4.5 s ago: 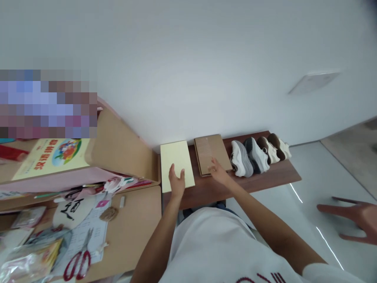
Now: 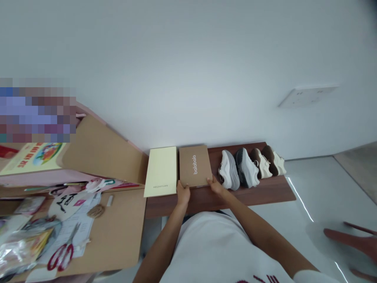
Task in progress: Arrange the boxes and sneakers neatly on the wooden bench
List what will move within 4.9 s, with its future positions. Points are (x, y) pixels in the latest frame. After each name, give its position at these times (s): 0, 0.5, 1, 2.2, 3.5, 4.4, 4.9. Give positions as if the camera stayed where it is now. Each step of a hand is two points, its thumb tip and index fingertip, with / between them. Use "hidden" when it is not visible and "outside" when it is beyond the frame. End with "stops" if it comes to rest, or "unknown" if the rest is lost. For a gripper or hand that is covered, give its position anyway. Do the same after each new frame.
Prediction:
white sneaker with gray sole: (229, 170) (228, 169) hidden (217, 161) (217, 165) stops
white sneaker with gray sole: (247, 167) (247, 165) (246, 167) (235, 159) (235, 163) stops
small cream sneaker: (261, 164) (261, 164) (261, 164) (261, 164) (256, 160) (252, 159) (251, 159)
small cream sneaker: (274, 161) (274, 161) (274, 161) (274, 161) hidden (266, 157) (265, 157)
left hand: (188, 185)/(182, 178) (223, 183)/(217, 174) unknown

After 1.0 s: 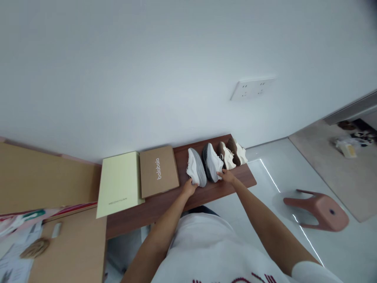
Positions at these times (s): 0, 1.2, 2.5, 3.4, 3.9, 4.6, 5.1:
white sneaker with gray sole: (212, 163) (203, 156) (203, 161) stops
small cream sneaker: (226, 156) (226, 156) (222, 154) (218, 154) stops
right hand: (216, 173)/(218, 175) (204, 173)/(205, 172) unknown

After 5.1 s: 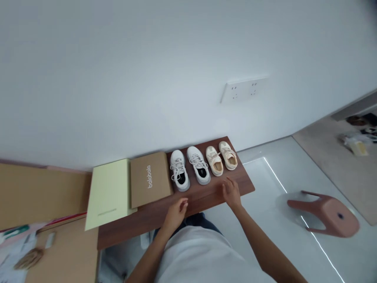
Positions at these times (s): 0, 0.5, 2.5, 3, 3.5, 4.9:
brown cardboard shoebox: (150, 178) (150, 178) (150, 178) (150, 178) (150, 178) (158, 175)
white sneaker with gray sole: (199, 165) (199, 165) (199, 165) (199, 165) (201, 166) (205, 170)
small cream sneaker: (214, 160) (214, 160) (214, 160) (222, 159) (222, 165) (222, 165)
small cream sneaker: (228, 156) (228, 156) (228, 156) (237, 155) hidden (230, 164)
left hand: (185, 205)/(189, 201) (178, 213)/(183, 209) (200, 187)/(196, 178) (226, 170)/(226, 170) (211, 180)/(202, 174) (138, 194)/(140, 193)
right hand: (224, 186)/(222, 181) (205, 195)/(202, 192) (229, 171)/(229, 170) (241, 165)/(239, 166) unknown

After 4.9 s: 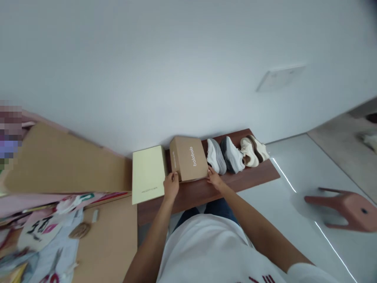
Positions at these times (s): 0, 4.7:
left hand: (176, 173)/(176, 174) (145, 219)/(143, 215)
right hand: (206, 170)/(205, 167) (186, 196)/(185, 191)

